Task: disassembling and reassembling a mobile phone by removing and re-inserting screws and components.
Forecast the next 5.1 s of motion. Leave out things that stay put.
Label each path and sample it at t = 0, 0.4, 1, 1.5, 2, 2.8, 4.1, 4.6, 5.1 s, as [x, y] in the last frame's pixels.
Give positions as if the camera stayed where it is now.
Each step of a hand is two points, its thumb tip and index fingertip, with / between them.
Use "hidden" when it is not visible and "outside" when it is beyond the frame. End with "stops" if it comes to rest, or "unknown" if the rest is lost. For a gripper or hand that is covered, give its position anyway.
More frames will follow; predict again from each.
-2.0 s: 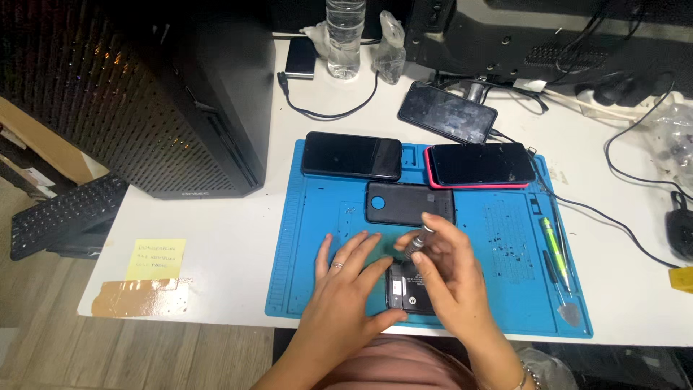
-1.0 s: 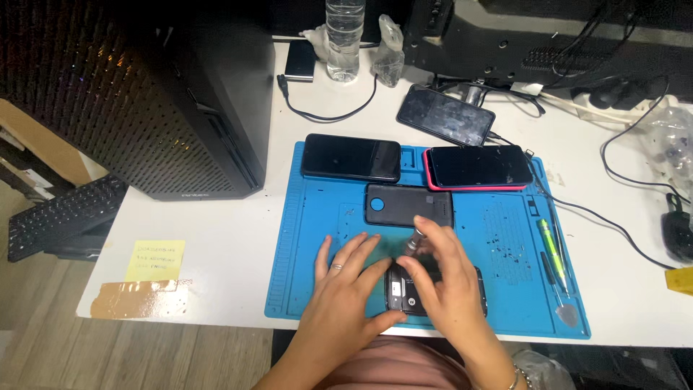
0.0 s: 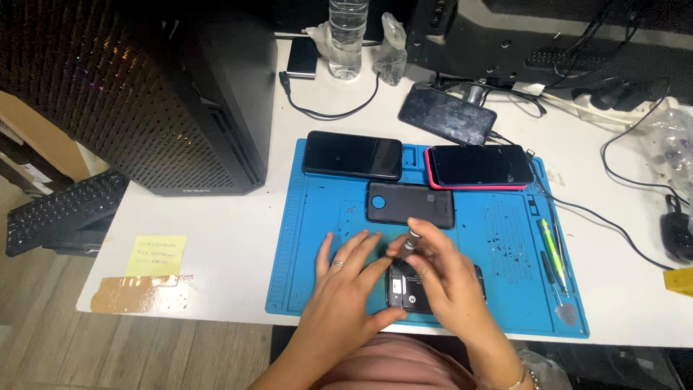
silver precision screwdriver: [409, 245] [414, 240] [412, 243] [419, 240] [417, 243] [417, 280] [403, 283] stops
left hand: [404, 314]/[392, 259] [406, 315]/[394, 259] [406, 316]/[392, 262] [406, 313]/[390, 262] [405, 315]/[391, 261] [398, 307]/[389, 259] [398, 311]/[388, 260] [397, 320]/[389, 261] [401, 328]/[389, 259]
right hand: [411, 259]/[408, 224] [417, 254]/[418, 215] [399, 267]/[413, 222] [410, 260]/[428, 220] [412, 259]/[424, 220] [410, 299]/[435, 259] [393, 303]/[405, 261] [396, 302]/[409, 263] [397, 302]/[414, 265]

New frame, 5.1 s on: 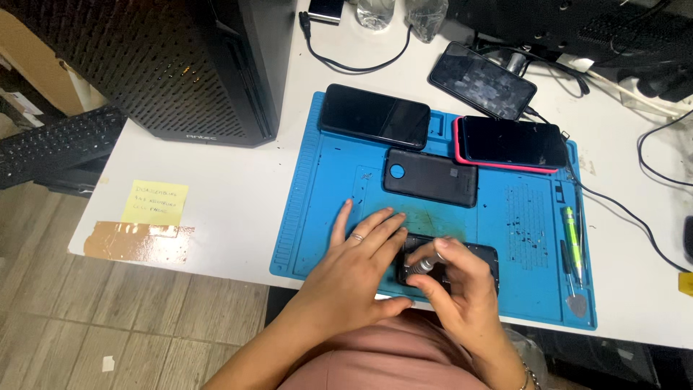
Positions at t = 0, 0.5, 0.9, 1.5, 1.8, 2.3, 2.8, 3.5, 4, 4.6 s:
silver precision screwdriver: [424, 265] [423, 270] [424, 269] [420, 272] [423, 272] [421, 273] [419, 276] [439, 271] stops
right hand: [413, 280]/[438, 244] [414, 281]/[429, 256] [416, 282]/[430, 253] [415, 289]/[420, 255] [426, 282]/[430, 256] [413, 294]/[423, 259] [407, 285]/[423, 261] [436, 286]/[462, 250] [418, 292]/[456, 260] [431, 288]/[447, 258]

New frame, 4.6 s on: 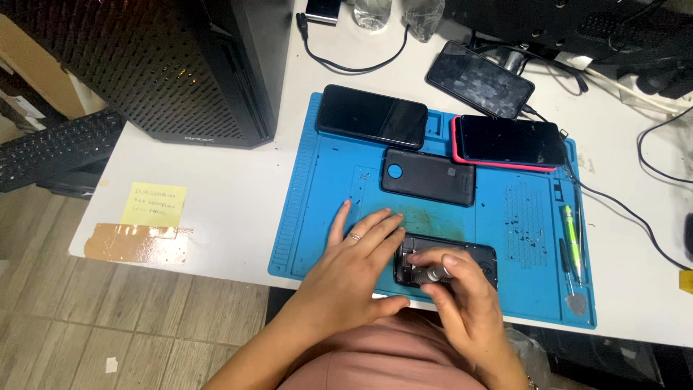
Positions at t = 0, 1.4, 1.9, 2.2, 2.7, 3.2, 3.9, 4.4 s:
right hand: [428, 287]/[444, 257] [426, 295]/[450, 259] [425, 288]/[447, 259] [418, 290]/[448, 264] [422, 288]/[439, 258] [434, 295]/[434, 275] [436, 295]/[446, 273] [414, 305]/[436, 272]

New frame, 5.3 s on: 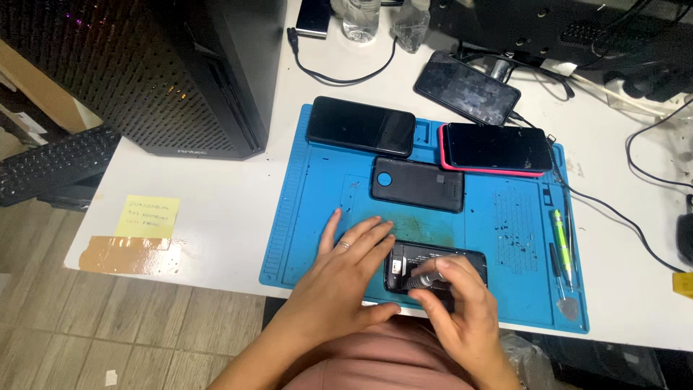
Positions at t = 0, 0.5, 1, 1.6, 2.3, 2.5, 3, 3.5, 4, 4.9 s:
silver precision screwdriver: [426, 280] [431, 281] [426, 288] [419, 285] [419, 290] [415, 292] [419, 291] [422, 288] [420, 292] [424, 284]
right hand: [416, 294]/[437, 262] [434, 292]/[450, 266] [428, 297]/[438, 280] [415, 297]/[429, 273] [414, 299]/[425, 281] [403, 311]/[424, 287] [418, 300]/[427, 283] [412, 308]/[431, 279] [412, 300]/[429, 281] [420, 296]/[435, 266]

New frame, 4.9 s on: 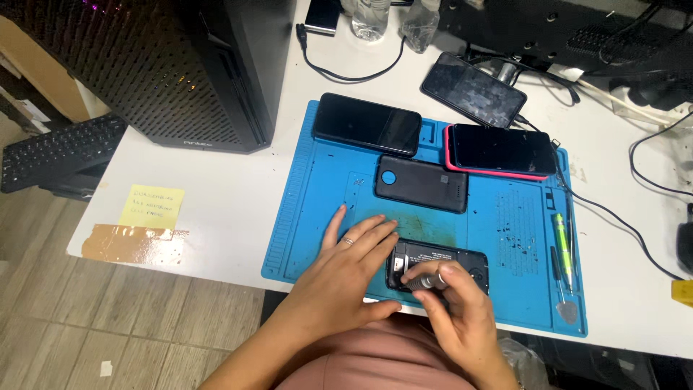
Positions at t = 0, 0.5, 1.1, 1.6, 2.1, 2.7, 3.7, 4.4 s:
right hand: [422, 294]/[439, 263] [425, 294]/[455, 264] [424, 296]/[452, 267] [423, 297]/[446, 266] [420, 297]/[439, 268] [405, 298]/[431, 275] [411, 299]/[442, 261] [439, 282]/[439, 264]

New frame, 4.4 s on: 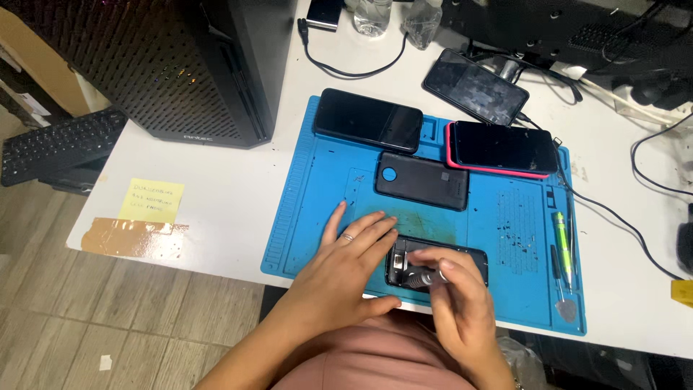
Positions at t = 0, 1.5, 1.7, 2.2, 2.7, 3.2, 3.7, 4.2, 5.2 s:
silver precision screwdriver: [427, 278] [434, 276] [434, 277] [437, 260] [462, 268] [467, 269] [468, 270] stops
left hand: [399, 304]/[398, 234] [397, 286]/[393, 278] [398, 286]/[390, 279] [399, 286]/[392, 278] [401, 285]/[395, 289] [407, 289]/[398, 294] [406, 286]/[401, 291] [407, 287]/[401, 295] [401, 282]/[411, 280]
right hand: [439, 280]/[439, 261] [427, 291]/[458, 263] [426, 290]/[458, 262] [427, 274]/[461, 234] [451, 277]/[500, 247] [455, 278]/[508, 249] stops

